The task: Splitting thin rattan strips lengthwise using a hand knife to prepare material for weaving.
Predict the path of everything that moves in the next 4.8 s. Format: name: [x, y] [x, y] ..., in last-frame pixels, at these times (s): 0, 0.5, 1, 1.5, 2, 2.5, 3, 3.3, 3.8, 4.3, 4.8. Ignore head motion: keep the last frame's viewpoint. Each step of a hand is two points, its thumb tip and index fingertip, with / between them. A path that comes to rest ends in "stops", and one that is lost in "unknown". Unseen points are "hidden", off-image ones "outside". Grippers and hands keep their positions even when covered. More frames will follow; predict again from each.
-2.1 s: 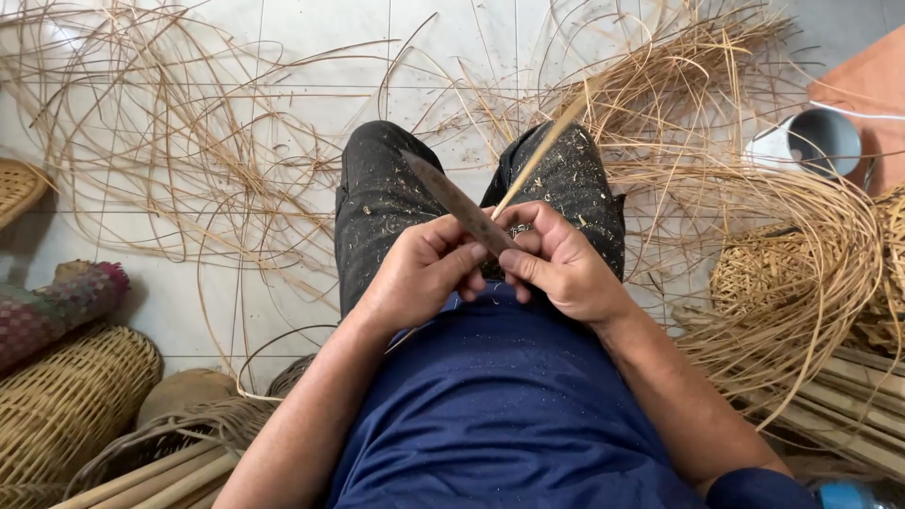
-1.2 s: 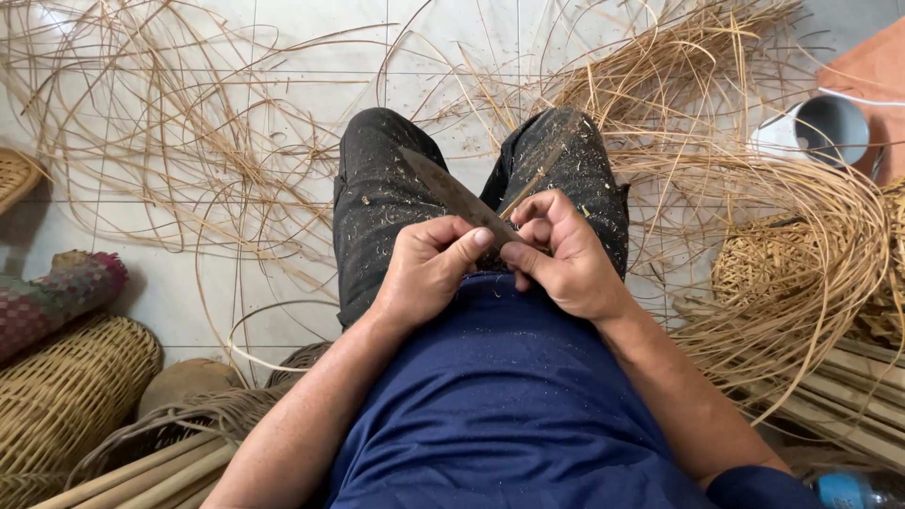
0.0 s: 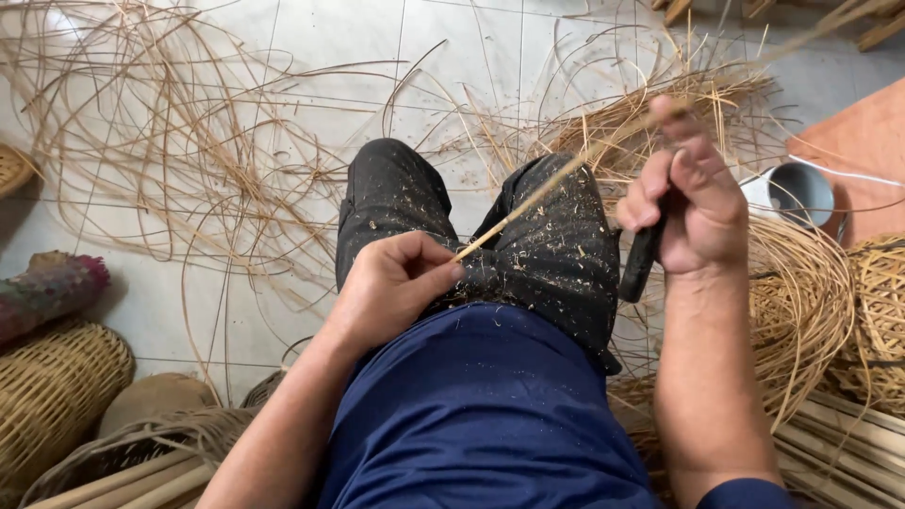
hand knife with black handle: [667, 177] [554, 180] [545, 205] [492, 238] [478, 257] [478, 251] [474, 247] [512, 220] [471, 255] [494, 242] [484, 246]
long thin rattan strip: [568, 170] [534, 222] [527, 234] [515, 187] [543, 202] [539, 201] [538, 199] [536, 223] [550, 204] [544, 207] [534, 190]
left hand: [455, 273]/[453, 275] [477, 282]/[474, 274] [461, 303]/[461, 297] [502, 266]/[514, 257] [492, 274]/[497, 279] [493, 259]/[501, 277] [490, 263]/[489, 275] [474, 278]/[489, 285] [470, 272]/[470, 279] [478, 278]/[489, 275] [492, 266]/[504, 257]
right hand: [687, 153]/[662, 111] [567, 227]/[549, 191] [560, 231]/[545, 197] [512, 262]/[497, 220] [504, 276]/[492, 220] [503, 274]/[493, 218] [494, 273]/[492, 239] [535, 257]/[529, 219] [505, 279]/[483, 252] [517, 263]/[498, 221] [509, 265]/[490, 219]

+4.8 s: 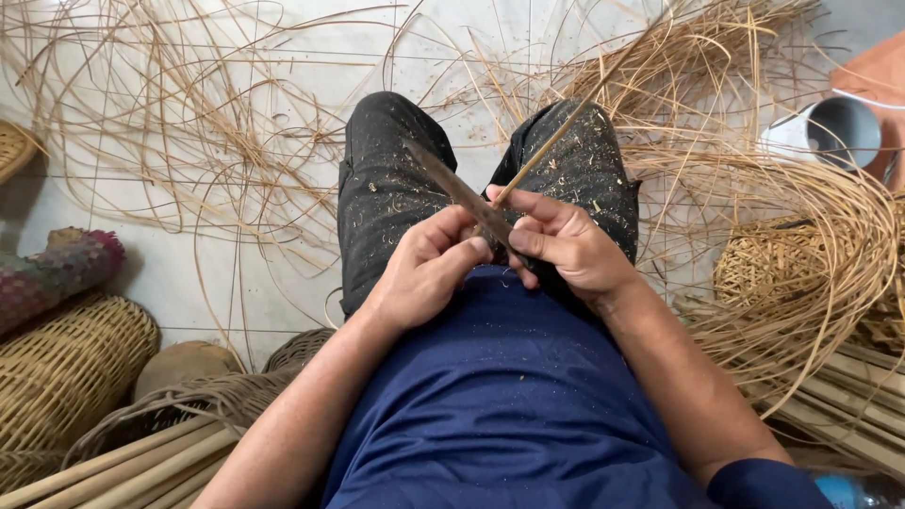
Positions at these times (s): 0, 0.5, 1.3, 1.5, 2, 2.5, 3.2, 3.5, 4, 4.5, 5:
hand knife with black handle: [488, 219] [480, 219] [501, 208] [482, 222] [485, 210] [480, 189] [538, 195] [552, 158] [553, 151] [532, 185] [620, 119]
long thin rattan strip: [537, 157] [531, 156] [544, 164] [541, 158] [550, 162] [564, 123] [536, 103] [530, 168] [538, 173] [531, 157] [551, 172]
left hand: [495, 239]/[508, 229] [487, 224]/[499, 225] [474, 230]/[485, 215] [470, 248]/[494, 213] [487, 226]/[492, 224] [492, 202]/[505, 196] [452, 195]/[465, 169] [473, 217]/[482, 187] [481, 221]/[491, 202] [478, 205]/[487, 180] [454, 253]/[457, 271]
right hand: [514, 237]/[493, 190] [504, 242]/[494, 192] [524, 231]/[509, 197] [508, 239]/[488, 195] [507, 229]/[495, 187] [507, 213]/[487, 180] [502, 251]/[515, 227] [506, 200]/[508, 189] [505, 192]/[523, 211] [552, 237]/[526, 175] [624, 157]/[592, 114]

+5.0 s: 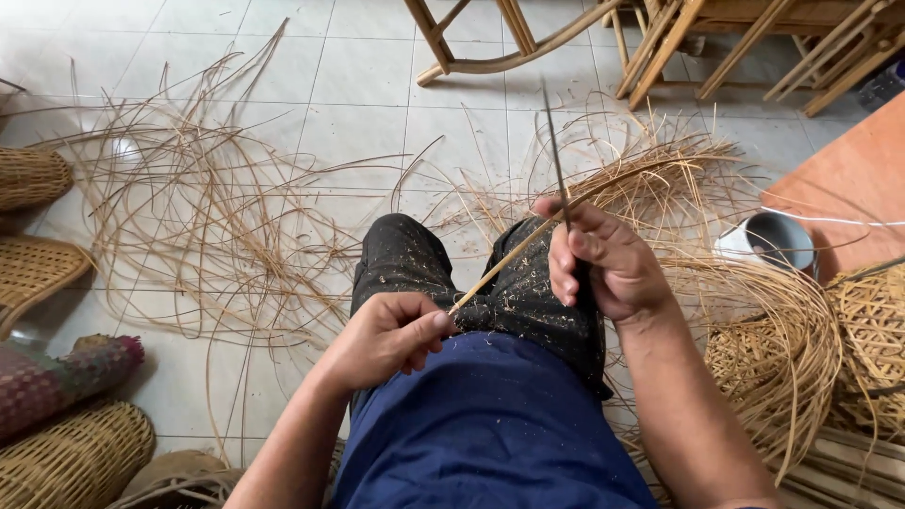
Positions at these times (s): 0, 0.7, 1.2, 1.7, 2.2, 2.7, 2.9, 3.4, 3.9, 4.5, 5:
hand knife with black handle: [566, 209] [543, 255] [548, 223] [542, 225] [518, 254] [471, 290] [468, 295] [468, 291] [576, 219] [485, 280] [468, 294]
long thin rattan strip: [518, 250] [498, 267] [513, 261] [505, 264] [498, 279] [526, 263] [505, 252] [506, 256] [518, 256] [510, 237] [515, 250]
left hand: [442, 319]/[445, 336] [463, 319]/[458, 328] [454, 313]/[460, 313] [455, 316]/[455, 316] [446, 327]/[449, 331] [485, 312]/[486, 274] [483, 304]/[487, 314] [476, 306]/[474, 330] [438, 325]/[447, 325] [461, 305]/[469, 304] [462, 311]/[477, 312]
right hand: [572, 237]/[545, 206] [544, 279]/[508, 237] [559, 253]/[532, 221] [549, 246]/[520, 223] [536, 276]/[515, 246] [496, 312]/[481, 290] [488, 313]/[472, 269] [489, 316]/[475, 265] [580, 231]/[563, 207] [501, 298]/[480, 255] [489, 312]/[465, 267]

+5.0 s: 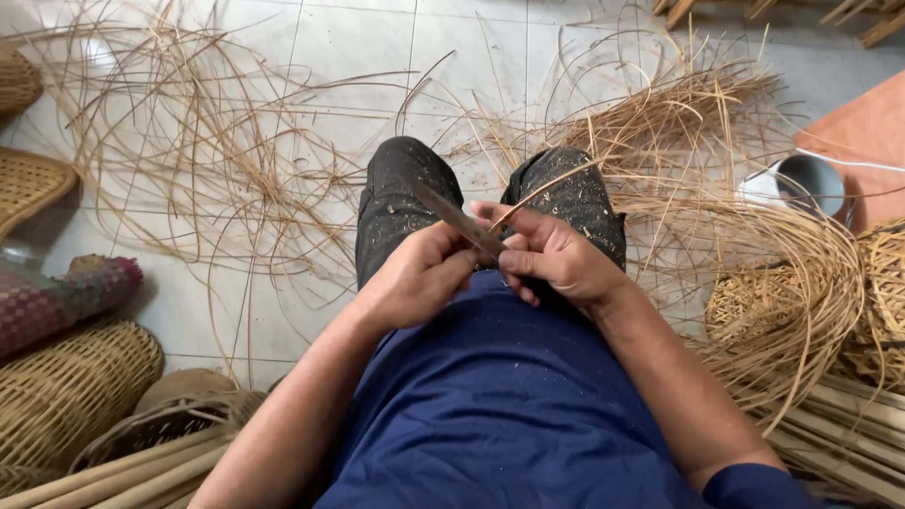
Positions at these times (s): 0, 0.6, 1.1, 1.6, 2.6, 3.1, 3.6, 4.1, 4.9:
hand knife with black handle: [481, 238] [476, 220] [475, 230] [474, 227] [473, 227] [476, 219] [532, 214] [615, 147] [474, 233]
long thin rattan strip: [537, 191] [525, 179] [533, 185] [531, 195] [527, 189] [530, 187] [515, 202] [539, 194] [520, 162]
left hand: [474, 255]/[490, 257] [488, 235]/[499, 234] [480, 244]/[490, 252] [486, 240]/[499, 241] [484, 241]/[499, 242] [475, 235]/[480, 244] [472, 249]/[489, 245] [459, 266]/[466, 283] [467, 245]/[486, 239]
right hand: [502, 257]/[478, 208] [494, 247]/[480, 196] [493, 254]/[477, 199] [496, 252]/[478, 197] [493, 257]/[480, 193] [493, 248]/[481, 190] [533, 219]/[509, 211] [619, 160]/[602, 129] [500, 252]/[480, 193]

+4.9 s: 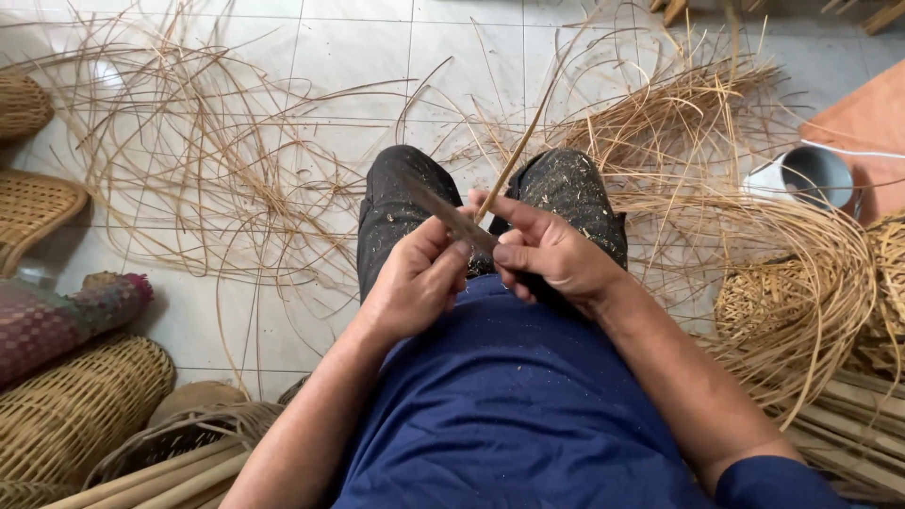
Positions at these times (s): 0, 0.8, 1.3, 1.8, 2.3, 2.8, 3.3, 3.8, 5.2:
hand knife with black handle: [471, 233] [475, 240] [482, 234] [477, 239] [472, 240] [479, 232] [570, 209] [474, 261] [504, 218]
long thin rattan strip: [512, 161] [516, 181] [508, 170] [516, 187] [509, 180] [508, 181] [508, 208] [504, 196] [487, 238]
left hand: [463, 246]/[482, 239] [479, 244]/[484, 258] [467, 238]/[479, 246] [470, 245]/[484, 250] [474, 242]/[489, 244] [452, 237]/[463, 253] [438, 267]/[465, 245] [454, 259]/[473, 239] [460, 250]/[473, 251]
right hand: [497, 251]/[475, 194] [492, 273]/[477, 203] [496, 268]/[482, 193] [492, 273]/[474, 203] [485, 270]/[476, 195] [477, 262]/[488, 218] [572, 201]/[546, 170] [505, 295]/[474, 236] [509, 243]/[506, 201]

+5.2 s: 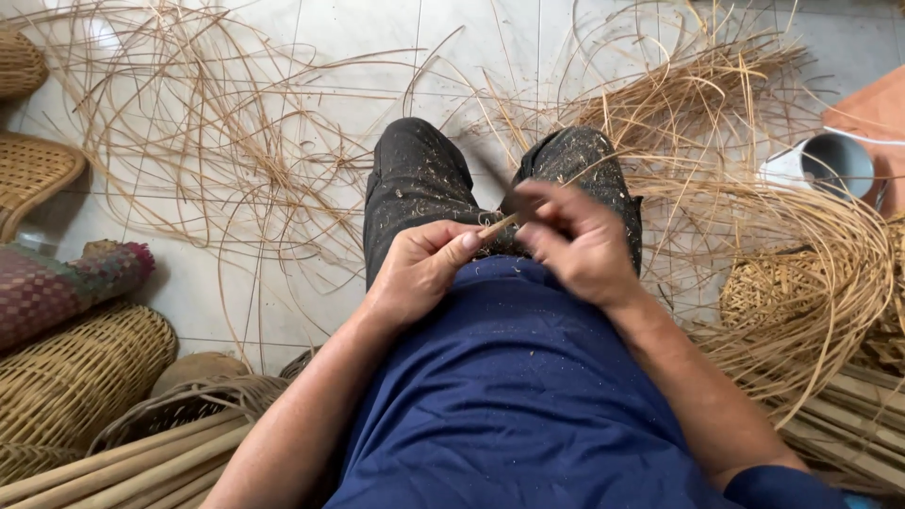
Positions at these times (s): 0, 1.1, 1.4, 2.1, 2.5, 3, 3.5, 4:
hand knife with black handle: [519, 205] [496, 237] [631, 172] [538, 190] [542, 181] [515, 207] [498, 210] [495, 229]
long thin rattan strip: [501, 225] [526, 164] [535, 169] [556, 158] [564, 146] [545, 137] [540, 145] [539, 152]
left hand: [474, 236]/[486, 238] [463, 240]/[473, 249] [458, 253]/[464, 254] [496, 232]/[501, 232] [487, 237]/[486, 235] [487, 268]/[495, 242] [508, 212]/[519, 217] [485, 245]/[506, 206]
right hand: [523, 231]/[523, 188] [520, 269]/[490, 220] [622, 155]/[606, 153] [554, 227]/[523, 169] [563, 205]/[542, 161] [528, 232]/[512, 181] [512, 241]/[518, 168] [510, 258]/[514, 195]

